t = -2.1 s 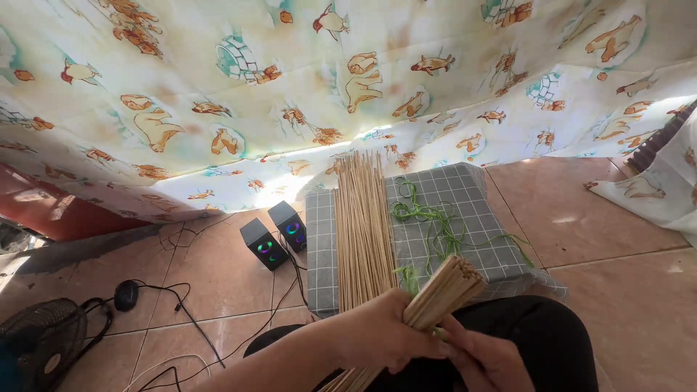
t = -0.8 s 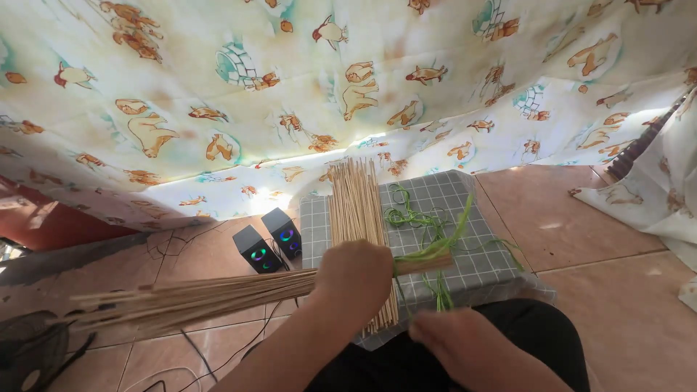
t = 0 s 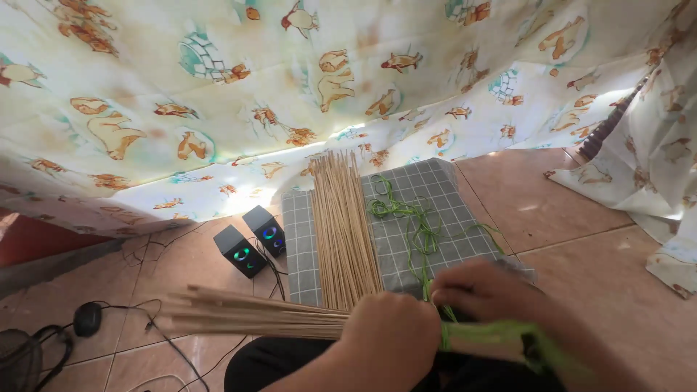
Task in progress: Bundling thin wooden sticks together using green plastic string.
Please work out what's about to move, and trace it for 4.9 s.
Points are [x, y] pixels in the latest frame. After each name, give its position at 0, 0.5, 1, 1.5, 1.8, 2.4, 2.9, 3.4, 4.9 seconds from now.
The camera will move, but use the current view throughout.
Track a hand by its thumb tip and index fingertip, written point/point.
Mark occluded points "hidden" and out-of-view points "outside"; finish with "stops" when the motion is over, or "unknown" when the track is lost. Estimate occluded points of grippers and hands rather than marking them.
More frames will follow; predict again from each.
bundle of thin wooden sticks: [316, 322] [305, 324] [255, 321] [270, 308] [264, 305] [275, 324] [422, 346] [388, 330] [375, 321]
green plastic tying string: [452, 332] [448, 324] [422, 307] [421, 292] [421, 328] [412, 319] [401, 340] [399, 306] [381, 295]
left hand: [419, 328]/[405, 332] [410, 324]/[399, 328] [390, 307]/[379, 311] [391, 293]/[381, 298] [385, 316]/[375, 319] [385, 304]/[376, 282] [421, 362]/[396, 379] [390, 271]/[414, 305] [382, 250]/[380, 251]
right hand: [444, 304]/[436, 305] [431, 314]/[429, 320] [423, 339]/[404, 335] [421, 340]/[410, 332] [444, 327]/[424, 320] [424, 348]/[423, 338] [418, 349]/[418, 345] [410, 309]/[414, 312] [386, 294]/[396, 302]

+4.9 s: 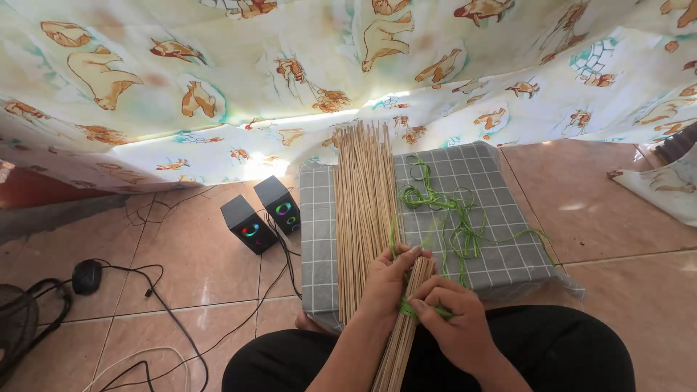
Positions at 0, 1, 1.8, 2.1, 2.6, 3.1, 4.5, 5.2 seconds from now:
bundle of thin wooden sticks: [400, 340] [394, 362] [389, 361] [387, 361] [390, 368] [390, 369] [410, 346] [416, 349]
green plastic tying string: [409, 308] [403, 330] [395, 335] [391, 343] [397, 348] [400, 335] [419, 304] [424, 315]
left hand: [413, 251]/[410, 253] [429, 270]/[429, 249] [414, 261]/[421, 246] [423, 266]/[427, 251] [448, 285]/[451, 267] [459, 296]/[463, 282] [375, 257]/[392, 259] [413, 265]/[419, 255]
right hand: [416, 308]/[428, 321] [400, 342]/[416, 350] [395, 348]/[413, 357] [391, 352]/[409, 361] [396, 355]/[415, 364] [394, 354]/[407, 357] [460, 319]/[447, 322] [472, 299]/[461, 306]

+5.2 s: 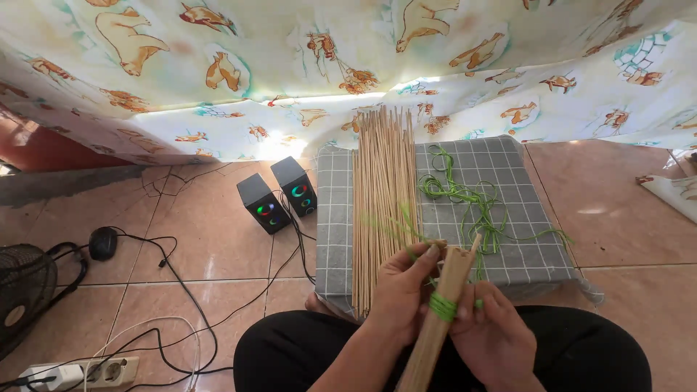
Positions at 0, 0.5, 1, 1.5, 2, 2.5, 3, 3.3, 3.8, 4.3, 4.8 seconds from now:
bundle of thin wooden sticks: [430, 340] [435, 336] [426, 332] [435, 340] [444, 347] [448, 353] [448, 353] [447, 355] stops
green plastic tying string: [441, 307] [446, 308] [437, 303] [446, 307] [458, 320] [464, 324] [462, 326] [462, 326] [462, 331] stops
left hand: [433, 256]/[440, 247] [453, 276]/[454, 243] [447, 273]/[442, 227] [445, 266]/[448, 236] [443, 267]/[449, 253] [426, 272]/[426, 263] [458, 300]/[438, 301] [454, 289]/[447, 287] [450, 288]/[447, 292] [459, 296]/[457, 286] [444, 301]/[456, 269]
right hand: [493, 295]/[481, 301] [486, 290]/[466, 281] [465, 308]/[458, 318] [463, 297]/[440, 282] [475, 303]/[452, 287] [478, 303]/[455, 295] [476, 303]/[456, 298] [477, 306]/[447, 302] [478, 310]/[457, 302] [478, 315]/[449, 301] [479, 315]/[447, 296]

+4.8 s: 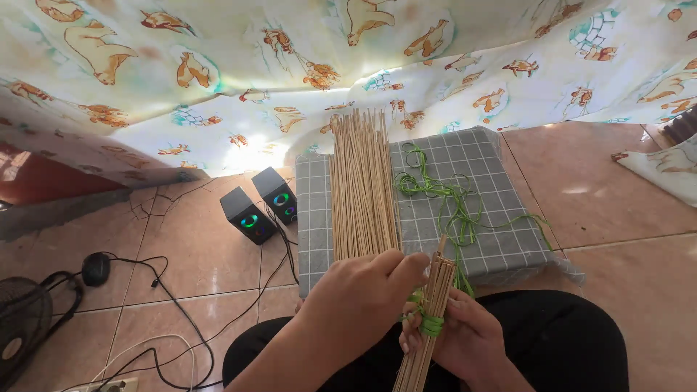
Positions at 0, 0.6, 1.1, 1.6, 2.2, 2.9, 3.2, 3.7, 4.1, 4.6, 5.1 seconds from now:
left hand: [408, 294]/[415, 262] [407, 266]/[386, 287] [407, 261]/[388, 279] [428, 265]/[425, 259] [434, 255]/[398, 268] [419, 270]/[402, 271] [413, 264]/[406, 273] [416, 258]/[411, 270] [410, 252]/[413, 262] [404, 279]/[415, 266] [414, 261]/[412, 261]

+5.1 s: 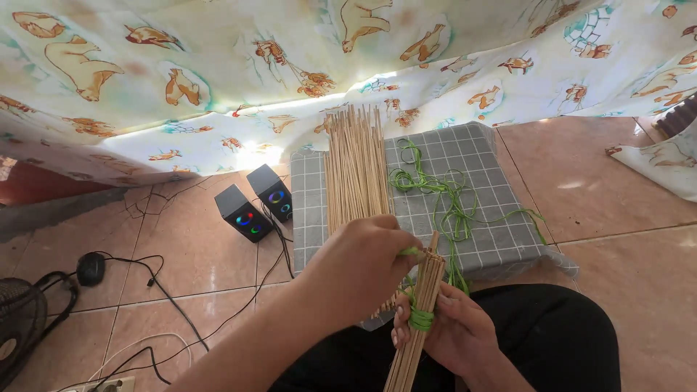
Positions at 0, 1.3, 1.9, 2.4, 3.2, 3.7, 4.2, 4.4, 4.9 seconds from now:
bundle of thin wooden sticks: [412, 345] [414, 345] [397, 330] [399, 329] [382, 326] [400, 335] [393, 331] [387, 330] [403, 253]
green plastic tying string: [420, 317] [420, 314] [406, 288] [409, 293] [392, 282] [405, 291] [405, 283] [395, 282] [408, 311]
left hand: [410, 260]/[408, 259] [371, 261]/[372, 269] [311, 219]/[321, 213] [405, 271]/[413, 273] [372, 258]/[381, 268] [384, 270]/[396, 275] [388, 264]/[402, 268] [386, 271]/[387, 267] [424, 318]/[424, 293]
right hand: [443, 303]/[417, 292] [444, 300]/[412, 290] [425, 277]/[406, 268] [426, 278]/[404, 271] [411, 282]/[402, 282] [416, 293]/[427, 306] [417, 274]/[412, 278] [412, 278]/[407, 277] [396, 296]/[391, 276]

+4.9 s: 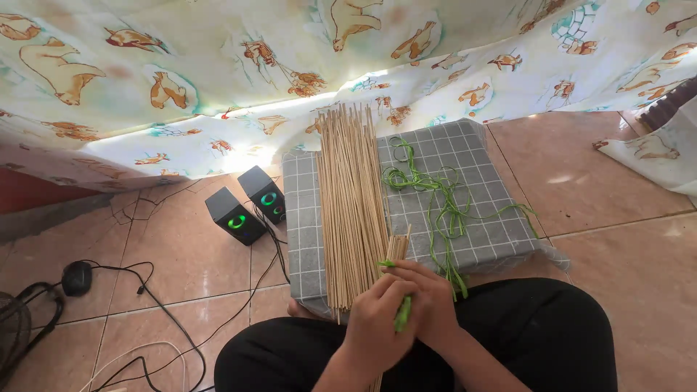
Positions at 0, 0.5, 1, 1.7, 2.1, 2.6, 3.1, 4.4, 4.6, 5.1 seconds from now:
bundle of thin wooden sticks: [395, 250] [382, 341] [382, 340] [378, 348] [391, 333] [393, 332] [393, 347] [392, 338] stops
green plastic tying string: [402, 308] [408, 313] [410, 316] [415, 316] [430, 307] [422, 288] [440, 273] [424, 274] [417, 269] [400, 286]
left hand: [418, 315]/[417, 290] [387, 286]/[383, 281] [369, 279]/[374, 281] [389, 286]/[398, 243] [383, 280]/[382, 277] [397, 282]/[408, 277] [408, 295]/[406, 288] [404, 275]/[408, 263] [404, 275]/[405, 266] [398, 285]/[401, 287]
right hand: [390, 294]/[384, 274] [394, 303]/[386, 281] [395, 300]/[384, 278] [400, 303]/[391, 282] [407, 286]/[404, 275] [422, 282]/[414, 266] [427, 283]/[419, 276] [421, 277]/[414, 265] [424, 264]/[433, 243] [415, 292]/[409, 278]

